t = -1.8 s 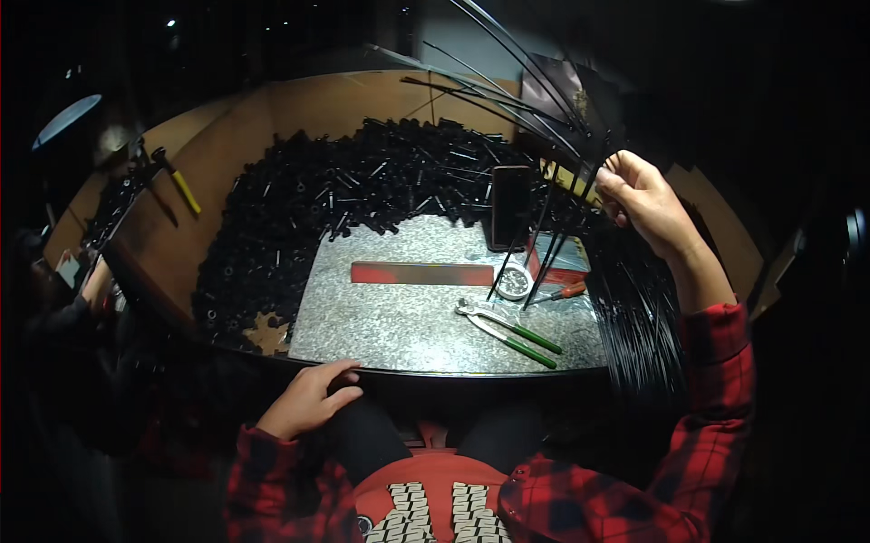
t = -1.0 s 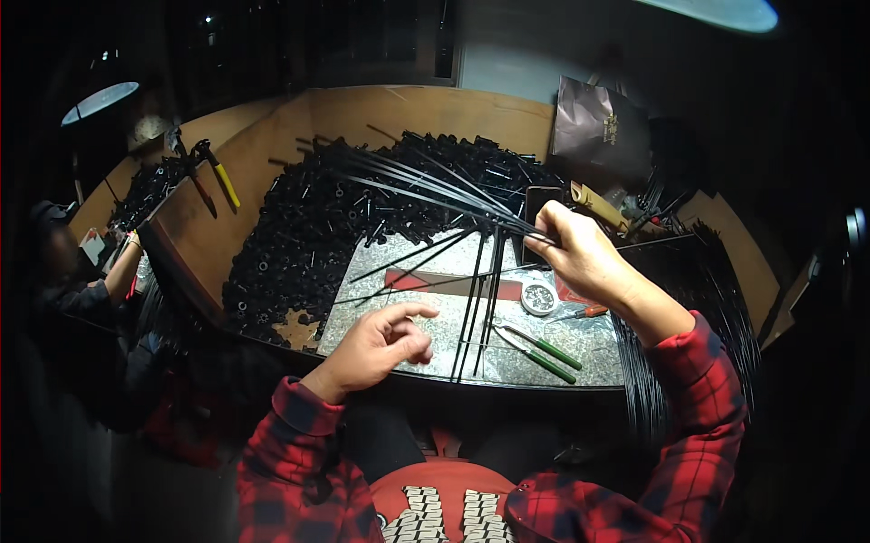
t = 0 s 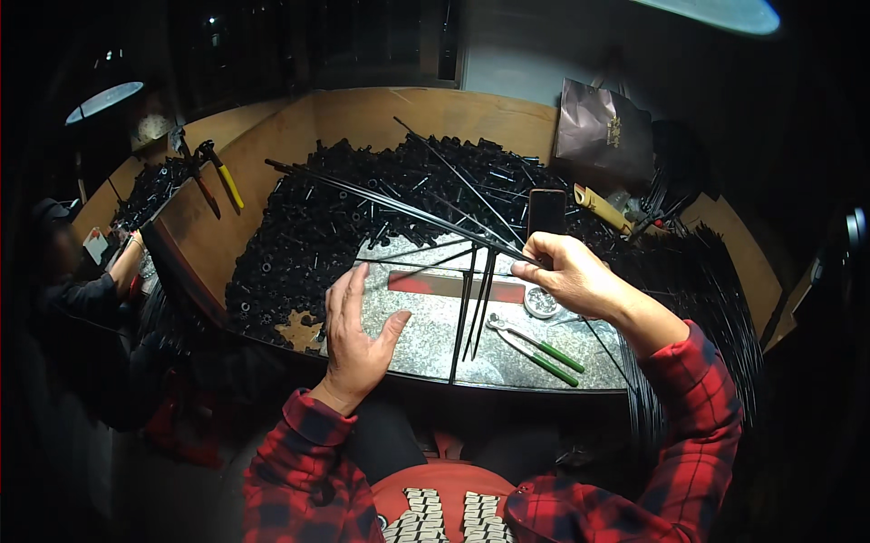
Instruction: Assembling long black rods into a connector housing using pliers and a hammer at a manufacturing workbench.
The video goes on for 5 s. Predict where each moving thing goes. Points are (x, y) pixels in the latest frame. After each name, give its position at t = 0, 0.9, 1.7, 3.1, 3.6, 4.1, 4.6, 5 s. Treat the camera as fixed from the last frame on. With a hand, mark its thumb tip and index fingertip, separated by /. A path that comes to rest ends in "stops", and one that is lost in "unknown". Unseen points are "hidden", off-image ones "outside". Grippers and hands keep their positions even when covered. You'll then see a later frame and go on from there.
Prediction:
bundle of long black hinged rods: (455, 228) (430, 289) (392, 296) (483, 292) (459, 272) (449, 326) (455, 345) (451, 343)
left hand: (408, 313)/(364, 265) (421, 275)/(406, 240) (406, 268)/(407, 262) (505, 294)/(507, 267) (472, 254)/(477, 250) (458, 337)/(482, 317) (467, 395)/(473, 343) (463, 399)/(466, 339)
right hand: (513, 267)/(537, 273) (492, 323)/(469, 268) (618, 323)/(625, 322) (557, 307)/(565, 310) (508, 374)/(496, 378) (469, 406)/(471, 418) (470, 425)/(473, 414) (559, 309)/(554, 300)

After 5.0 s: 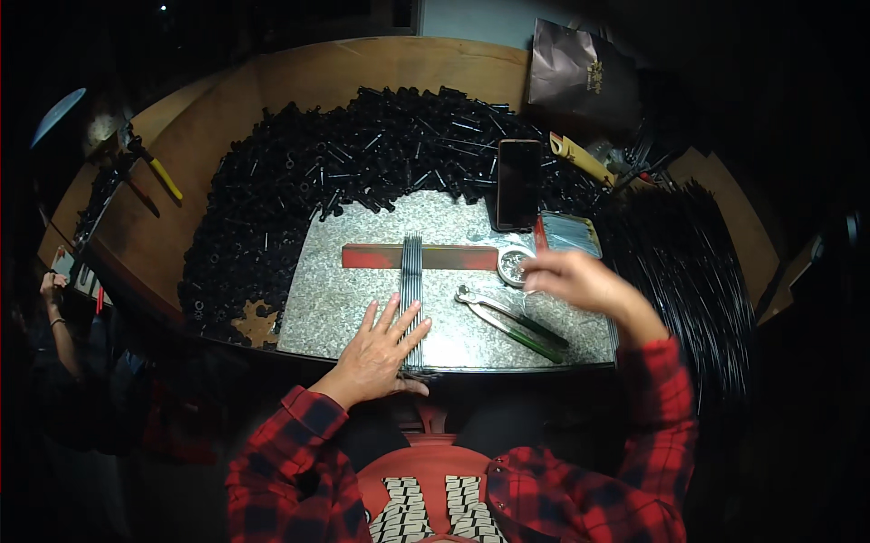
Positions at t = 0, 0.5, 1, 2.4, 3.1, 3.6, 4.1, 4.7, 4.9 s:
right hand: (534, 290)/(527, 277) (596, 246)/(597, 248) (601, 235)/(599, 230) (462, 247)/(451, 237) (457, 244)/(431, 232) (457, 242)/(426, 230) (468, 241)/(464, 239) (457, 245)/(450, 241) (451, 244)/(438, 237)

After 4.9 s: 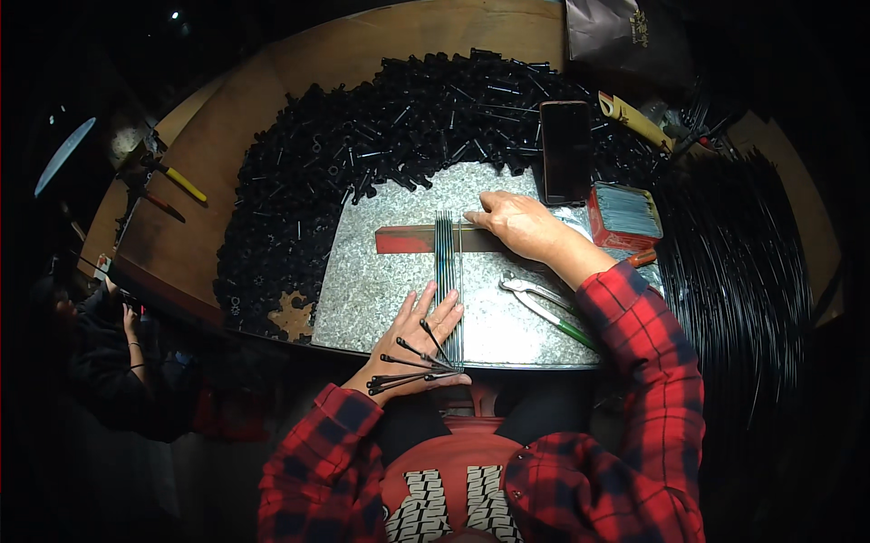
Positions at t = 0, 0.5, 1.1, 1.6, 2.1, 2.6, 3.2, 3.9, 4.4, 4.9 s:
right hand: (489, 224)/(475, 216) (485, 225)/(478, 217) (482, 221)/(464, 209) (479, 221)/(465, 210) (522, 205)/(499, 193) (652, 216)/(651, 216) (649, 212)/(644, 208) (502, 218)/(485, 208) (493, 218)/(475, 208) (480, 217)/(469, 209)

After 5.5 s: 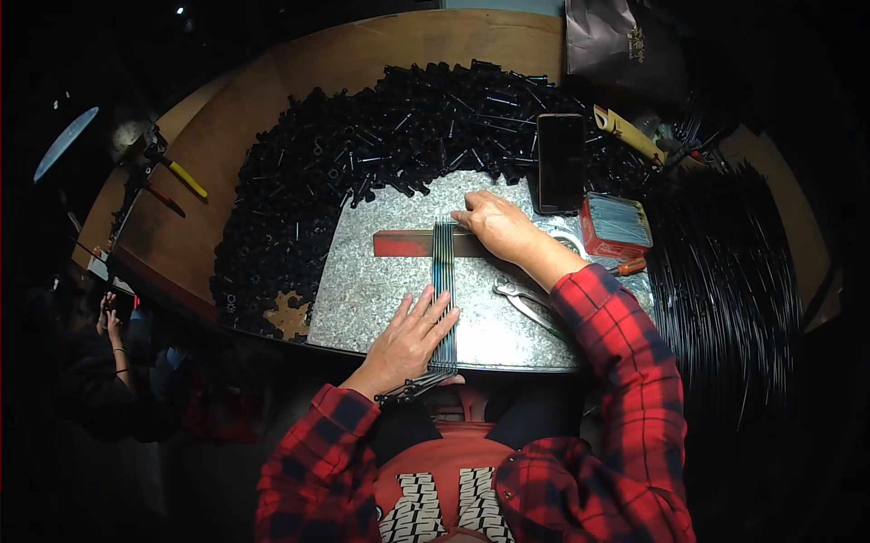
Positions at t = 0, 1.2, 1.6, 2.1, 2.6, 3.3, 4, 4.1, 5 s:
bundle of long black hinged rods: (443, 318) (443, 323) (421, 359) (422, 365) stops
thin metal wire: hidden hidden (509, 324) (486, 360) (468, 368) (479, 371) (450, 377) (450, 378) (429, 354)
left hand: (436, 344)/(456, 310) (460, 387)/(457, 307) (448, 429)/(475, 328) (464, 391)/(477, 353) (462, 389)/(471, 362) (466, 391)/(477, 366) (471, 404)/(474, 364) (470, 405)/(473, 363) (438, 390)/(445, 347)
right hand: (465, 220)/(461, 213) (620, 216)/(627, 213) (553, 343)/(536, 328) (542, 367)/(520, 356) (540, 374)/(504, 360) (540, 369)/(512, 357) (525, 378)/(477, 364) (522, 380)/(475, 365) (521, 376)/(477, 358)

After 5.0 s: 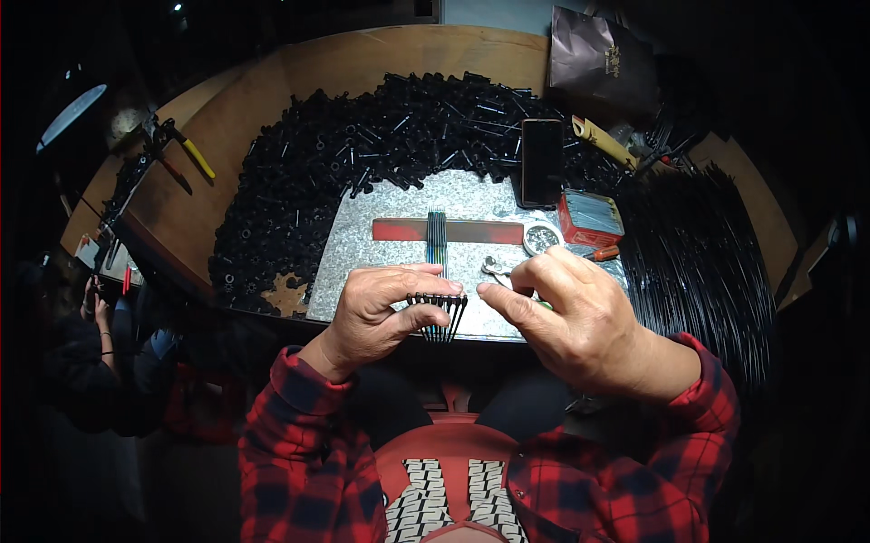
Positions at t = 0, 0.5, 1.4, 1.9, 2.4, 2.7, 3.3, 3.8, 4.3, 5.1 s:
bundle of long black hinged rods: (438, 310) (441, 312) (471, 285) (387, 262) (422, 321) (517, 272) (458, 320) (486, 318) (460, 350) (459, 351)
thin metal wire: hidden hidden hidden (471, 354) (520, 359) hidden hidden hidden hidden hidden
thin metal wire: (440, 296) (448, 304) (321, 133) (274, 68) (238, 285) hidden hidden hidden hidden hidden
left hand: (449, 326)/(453, 293) (464, 333)/(468, 303) (460, 330)/(458, 289) (397, 234)/(403, 242) (372, 295)/(392, 298) (435, 353)/(451, 357) (462, 295)/(454, 237) (484, 327)/(490, 282) (386, 200)/(382, 172) (352, 181)/(358, 169)
right hand: (521, 310)/(487, 285) (479, 318)/(457, 273) (528, 158)/(507, 127) (489, 255)/(472, 227) (486, 307)/(452, 303) (543, 232)/(513, 252) (436, 362)/(436, 353) (467, 350)/(445, 347) (456, 321)/(450, 339) unknown

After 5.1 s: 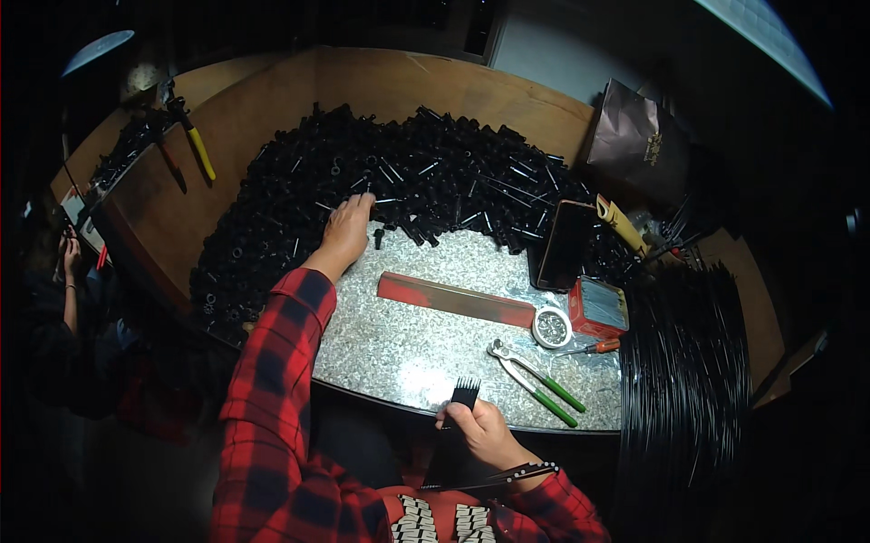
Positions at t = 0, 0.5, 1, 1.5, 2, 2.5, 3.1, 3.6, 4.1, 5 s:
long black plastic sleeve connector: hidden hidden (366, 227) (369, 266) (375, 321) (389, 343) (391, 348) (390, 350) (379, 363) (387, 384)
short black plastic connector: (379, 238) (379, 238) (379, 238) (386, 246) (414, 327) (424, 346) (427, 358) (429, 365) (428, 370) (430, 381)
left hand: (364, 219)/(373, 207) (373, 207)/(365, 197) (352, 231)/(362, 218) (378, 242)/(385, 234) (412, 320)/(418, 299) (427, 342)/(426, 317) (426, 355)/(430, 330) (425, 364)/(435, 344) (417, 382)/(434, 365) (427, 396)/(438, 378)

